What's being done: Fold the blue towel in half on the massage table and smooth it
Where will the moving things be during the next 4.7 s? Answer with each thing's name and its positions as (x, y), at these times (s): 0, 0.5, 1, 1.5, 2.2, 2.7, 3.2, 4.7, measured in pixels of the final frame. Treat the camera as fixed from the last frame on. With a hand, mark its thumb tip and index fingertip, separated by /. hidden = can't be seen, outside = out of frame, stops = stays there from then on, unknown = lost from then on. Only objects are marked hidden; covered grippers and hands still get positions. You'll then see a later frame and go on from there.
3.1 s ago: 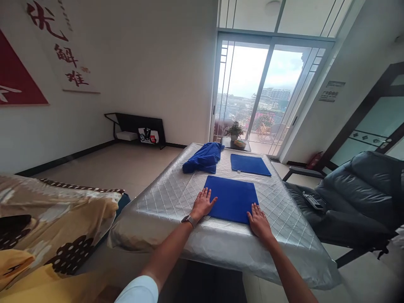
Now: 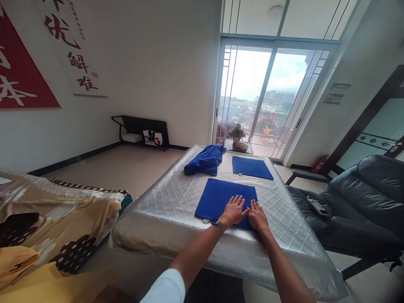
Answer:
left hand: (249, 209)/(244, 200) (219, 201)/(214, 193) (214, 201)/(207, 192) (215, 201)/(207, 192) (234, 194)/(229, 187) (217, 190)/(210, 184) (217, 190)/(209, 184) (220, 184)/(213, 179)
right hand: (248, 209)/(252, 202) (248, 208)/(252, 201) (248, 206)/(251, 200) (246, 197)/(250, 191) (246, 197)/(250, 192) (246, 196)/(250, 191) (248, 192)/(251, 187) (248, 193)/(250, 187)

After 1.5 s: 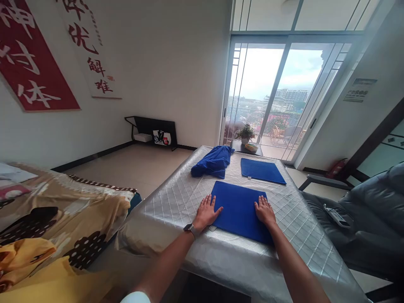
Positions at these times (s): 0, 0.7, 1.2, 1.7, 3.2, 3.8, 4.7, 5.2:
left hand: (222, 205)/(214, 195) (243, 199)/(237, 191) (225, 194)/(217, 186) (225, 194)/(217, 187) (228, 187)/(221, 181) (228, 187)/(221, 181) (261, 199)/(256, 191) (230, 195)/(222, 188)

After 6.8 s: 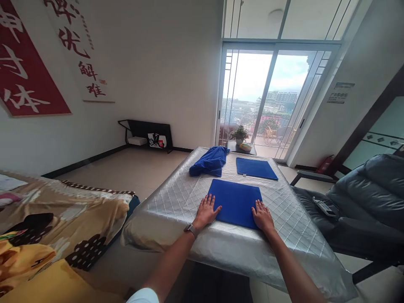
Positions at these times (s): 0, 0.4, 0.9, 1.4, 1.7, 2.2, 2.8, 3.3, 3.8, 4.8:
left hand: (221, 205)/(214, 195) (222, 206)/(213, 195) (256, 215)/(250, 203) (223, 206)/(216, 197) (217, 208)/(209, 198) (217, 207)/(209, 197) (225, 204)/(222, 196) (240, 207)/(233, 197) (220, 204)/(212, 194) (256, 205)/(251, 196)
right hand: (253, 208)/(256, 200) (252, 216)/(255, 208) (253, 219)/(255, 209) (251, 217)/(255, 208) (251, 218)/(255, 209) (252, 214)/(256, 206) (252, 210)/(256, 203) (252, 210)/(256, 203) (252, 209)/(256, 202) (253, 204)/(256, 197)

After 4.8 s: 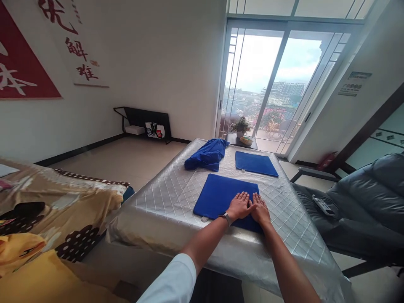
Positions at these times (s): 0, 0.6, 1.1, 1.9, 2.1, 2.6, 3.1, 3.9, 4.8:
left hand: (254, 205)/(249, 195) (217, 192)/(209, 184) (217, 192)/(209, 184) (252, 191)/(248, 185) (246, 188)/(241, 182) (220, 181)/(212, 175) (219, 181)/(213, 174) (231, 196)/(226, 187) (250, 211)/(245, 199)
right hand: (250, 203)/(254, 195) (249, 201)/(254, 195) (248, 189)/(253, 184) (249, 191)/(252, 185) (249, 190)/(252, 185) (249, 190)/(252, 185) (249, 197)/(253, 191) (249, 199)/(253, 192) (251, 216)/(253, 206)

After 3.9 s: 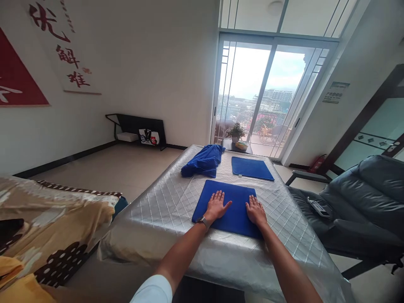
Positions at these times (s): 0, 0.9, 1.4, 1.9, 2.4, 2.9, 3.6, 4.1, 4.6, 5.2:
left hand: (230, 202)/(224, 193) (249, 217)/(244, 205) (221, 213)/(215, 202) (215, 215)/(206, 202) (235, 220)/(228, 206) (232, 218)/(226, 207) (214, 220)/(203, 203) (215, 216)/(204, 202) (254, 218)/(250, 206) (212, 206)/(204, 196)
right hand: (247, 204)/(250, 197) (250, 221)/(252, 211) (249, 220)/(251, 210) (250, 221)/(252, 211) (250, 225)/(253, 215) (249, 225)/(254, 215) (250, 218)/(253, 210) (248, 214)/(252, 205) stops

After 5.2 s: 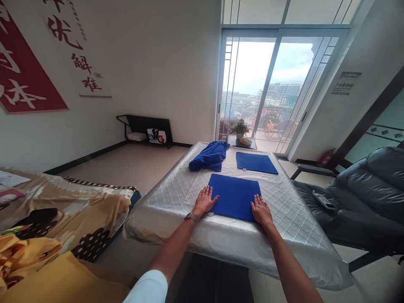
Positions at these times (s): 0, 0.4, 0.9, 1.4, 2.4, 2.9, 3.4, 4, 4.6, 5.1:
left hand: (218, 196)/(211, 188) (218, 196)/(211, 187) (218, 196)/(211, 187) (252, 197)/(247, 189) (219, 191)/(211, 184) (237, 190)/(229, 183) (238, 197)/(232, 188) (222, 193)/(215, 184) (222, 191)/(214, 184) (258, 195)/(254, 188)
right hand: (252, 203)/(255, 196) (252, 203)/(256, 196) (251, 198)/(254, 191) (252, 199)/(254, 192) (251, 198)/(254, 191) (251, 198)/(254, 191) (251, 198)/(254, 191) (251, 198)/(254, 191) (251, 192)/(254, 186) (253, 195)/(253, 188)

